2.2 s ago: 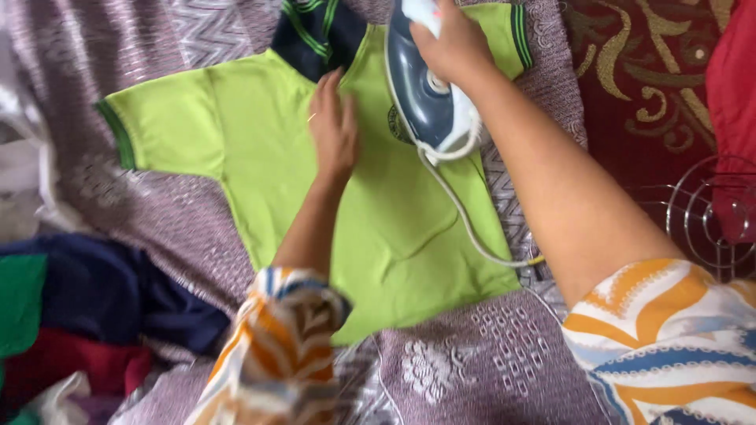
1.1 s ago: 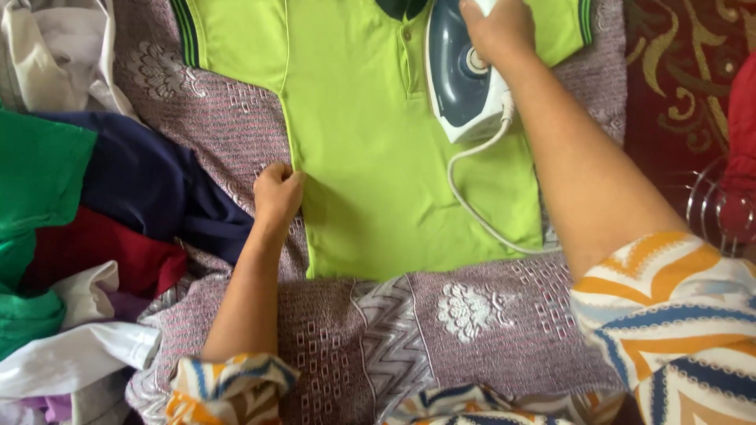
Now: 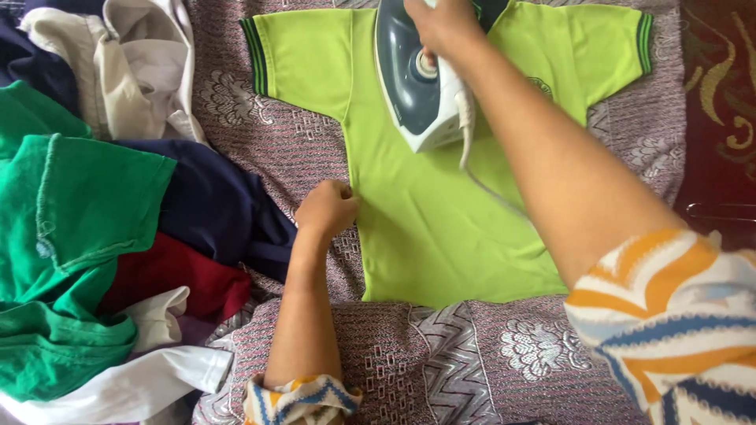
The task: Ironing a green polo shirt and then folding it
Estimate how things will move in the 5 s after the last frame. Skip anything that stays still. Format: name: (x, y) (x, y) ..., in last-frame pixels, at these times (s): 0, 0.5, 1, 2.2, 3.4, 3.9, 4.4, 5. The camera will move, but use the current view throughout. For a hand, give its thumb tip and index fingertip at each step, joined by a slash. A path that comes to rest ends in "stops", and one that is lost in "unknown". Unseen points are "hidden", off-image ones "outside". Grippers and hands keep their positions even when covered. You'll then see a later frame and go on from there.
white and dark teal iron: (423, 68) (442, 165) (516, 209) (676, 162) (657, 182) (496, 159) (429, 195) (353, 234)
lime green polo shirt: (455, 159) (475, 164) (485, 147) (482, 144) (458, 110) (431, 101) (456, 119) (429, 103)
left hand: (356, 201)/(350, 202) (376, 229)/(368, 227) (361, 214)/(356, 217) (334, 146)/(327, 168) (331, 207)/(322, 217) (331, 199)/(310, 201) (340, 213)/(328, 226) (277, 200)/(271, 204)
right hand: outside/(421, 23) (417, 121)/(433, 88) (492, 172)/(511, 140) (687, 111)/(730, 92) (675, 132)/(718, 102) (474, 134)/(481, 106) unknown

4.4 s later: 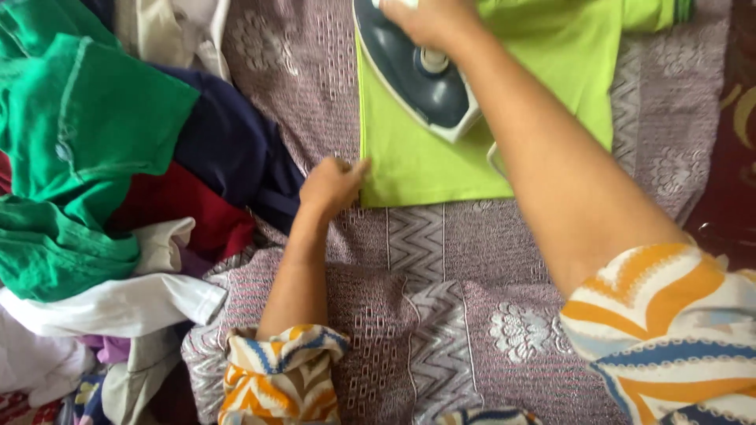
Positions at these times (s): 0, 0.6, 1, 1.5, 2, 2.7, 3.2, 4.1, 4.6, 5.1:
white and dark teal iron: (456, 163) (379, 191) (435, 147) (531, 177) (462, 133) (609, 113) (606, 85) (611, 102) (642, 188) (664, 154)
lime green polo shirt: (496, 89) (472, 69) (468, 73) (476, 92) (491, 63) (514, 56) (511, 50) (513, 50) (520, 58) (530, 65)
left hand: (367, 176)/(354, 188) (311, 153)/(303, 157) (355, 157)/(347, 161) (364, 192)/(356, 187) (358, 166)/(339, 160) (375, 170)/(354, 166) (370, 160)/(350, 156) (381, 163)/(343, 161) (570, 176)/(581, 153) (553, 203)/(549, 194)

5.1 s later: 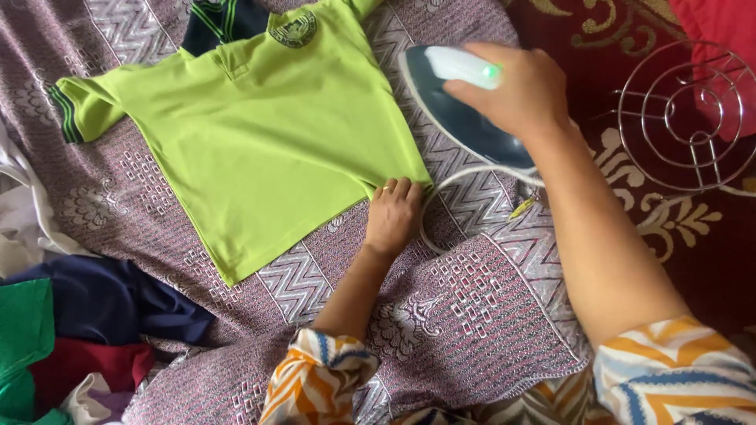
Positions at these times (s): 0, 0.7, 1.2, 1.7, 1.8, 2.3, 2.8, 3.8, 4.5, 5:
white and dark teal iron: (472, 109) (404, 103) (404, 111) (353, 163) (376, 158) (361, 178) (330, 180) (312, 196) (397, 180) (197, 246)
lime green polo shirt: (272, 142) (291, 158) (286, 147) (284, 153) (276, 152) (268, 159) (280, 146) (286, 131) (305, 145) (281, 143)
left hand: (423, 198)/(415, 192) (417, 230)/(427, 213) (221, 261)/(223, 263) (217, 271)/(218, 268) (205, 269)/(210, 267) (200, 269)/(194, 261) (212, 265)/(206, 255) (236, 255)/(233, 253) (214, 198)/(214, 196) (233, 282)/(232, 278)
right hand: (447, 90)/(465, 51) (368, 114)/(363, 71) (367, 116)/(368, 78) (316, 192)/(304, 153) (334, 187)/(322, 149) (323, 221)/(308, 182) (474, 206)/(479, 201) (276, 178)/(287, 153) (377, 152)/(410, 147) (165, 225)/(211, 207)

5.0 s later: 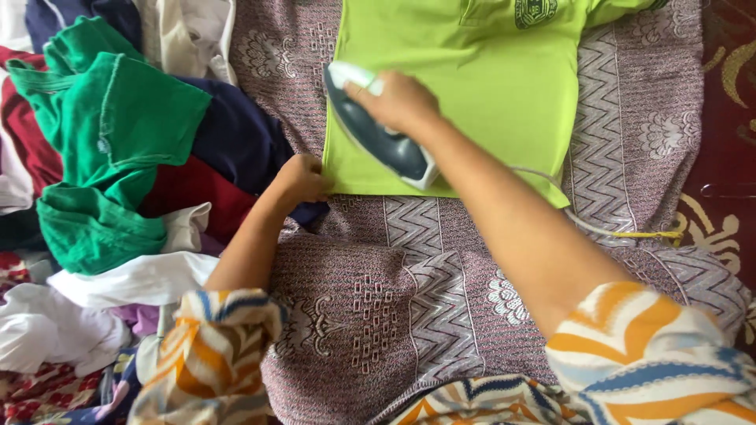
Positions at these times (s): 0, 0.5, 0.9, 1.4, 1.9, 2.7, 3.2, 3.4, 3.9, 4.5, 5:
white and dark teal iron: (380, 124) (393, 161) (572, 161) (724, 238) (724, 238) (724, 238) (724, 238) (724, 238) (687, 201) (565, 155) (584, 113)
lime green polo shirt: (455, 83) (451, 80) (467, 91) (512, 89) (589, 131) outside (468, 82) (490, 111) (467, 108) (440, 86) (457, 99)
left hand: (332, 182)/(328, 180) (310, 181)/(292, 173) (325, 161)/(314, 151) (398, 151)/(383, 137) (470, 215)/(450, 203) unknown
right hand: (344, 91)/(375, 102) (367, 135)/(397, 126) (553, 114)/(576, 118) (521, 158)/(553, 103) outside unknown

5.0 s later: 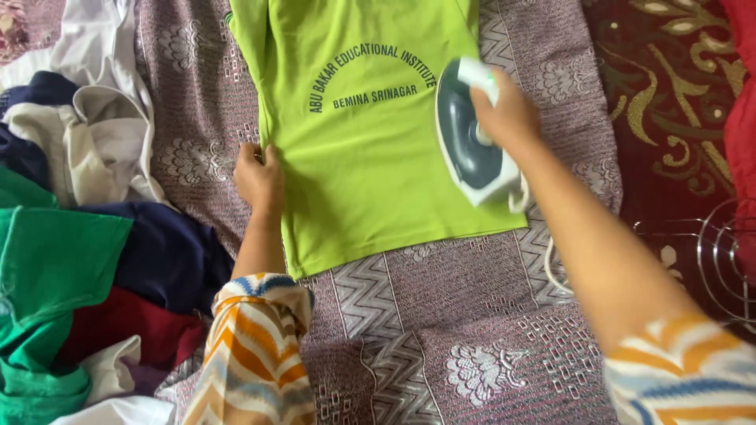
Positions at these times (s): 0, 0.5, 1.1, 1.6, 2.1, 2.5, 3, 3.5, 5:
white and dark teal iron: (476, 132) (404, 204) (347, 297) (375, 169) (289, 156) (309, 266) (491, 230) (551, 211) (581, 179)
lime green polo shirt: (378, 130) (378, 124) (369, 131) (369, 121) (386, 122) (360, 128) (371, 133) (378, 119) (367, 207)
left hand: (268, 146)/(258, 155) (304, 237)/(303, 233) (262, 216)/(259, 213) (269, 113)/(257, 111) (303, 235)/(290, 228) (260, 231)/(252, 233) (294, 243)/(289, 245) (280, 240)/(281, 239) (443, 303)/(464, 287)
right hand: (474, 94)/(490, 72) (394, 142)/(405, 116) (344, 234)/(344, 199) (403, 142)/(414, 118) (267, 125)/(288, 103) (281, 230)/(301, 200) (476, 171)/(497, 151) (510, 171)/(529, 152) (544, 120)/(556, 114)

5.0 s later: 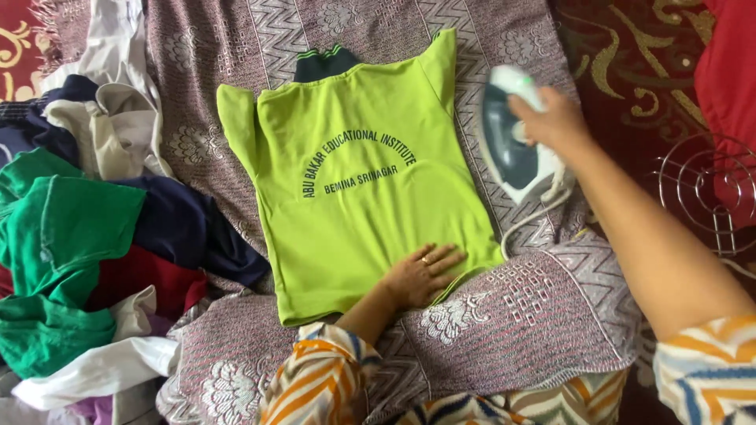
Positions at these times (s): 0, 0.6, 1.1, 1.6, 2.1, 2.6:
white and dark teal iron: (520, 133) (408, 99) (399, 96) (306, 106) (277, 139) (218, 130)
lime green polo shirt: (360, 195) (369, 194) (366, 189) (374, 186) (374, 198) (362, 174)
left hand: (440, 281)/(460, 265) (458, 296)/(475, 275) (258, 150)/(226, 156) (200, 154)/(181, 147) (210, 144)/(189, 152) (214, 176)/(203, 180)
right hand: (509, 101)/(522, 96) (400, 75)/(416, 61) (388, 84)/(402, 72) (280, 105)/(295, 88) (238, 108)/(258, 108) (170, 100)/(194, 98)

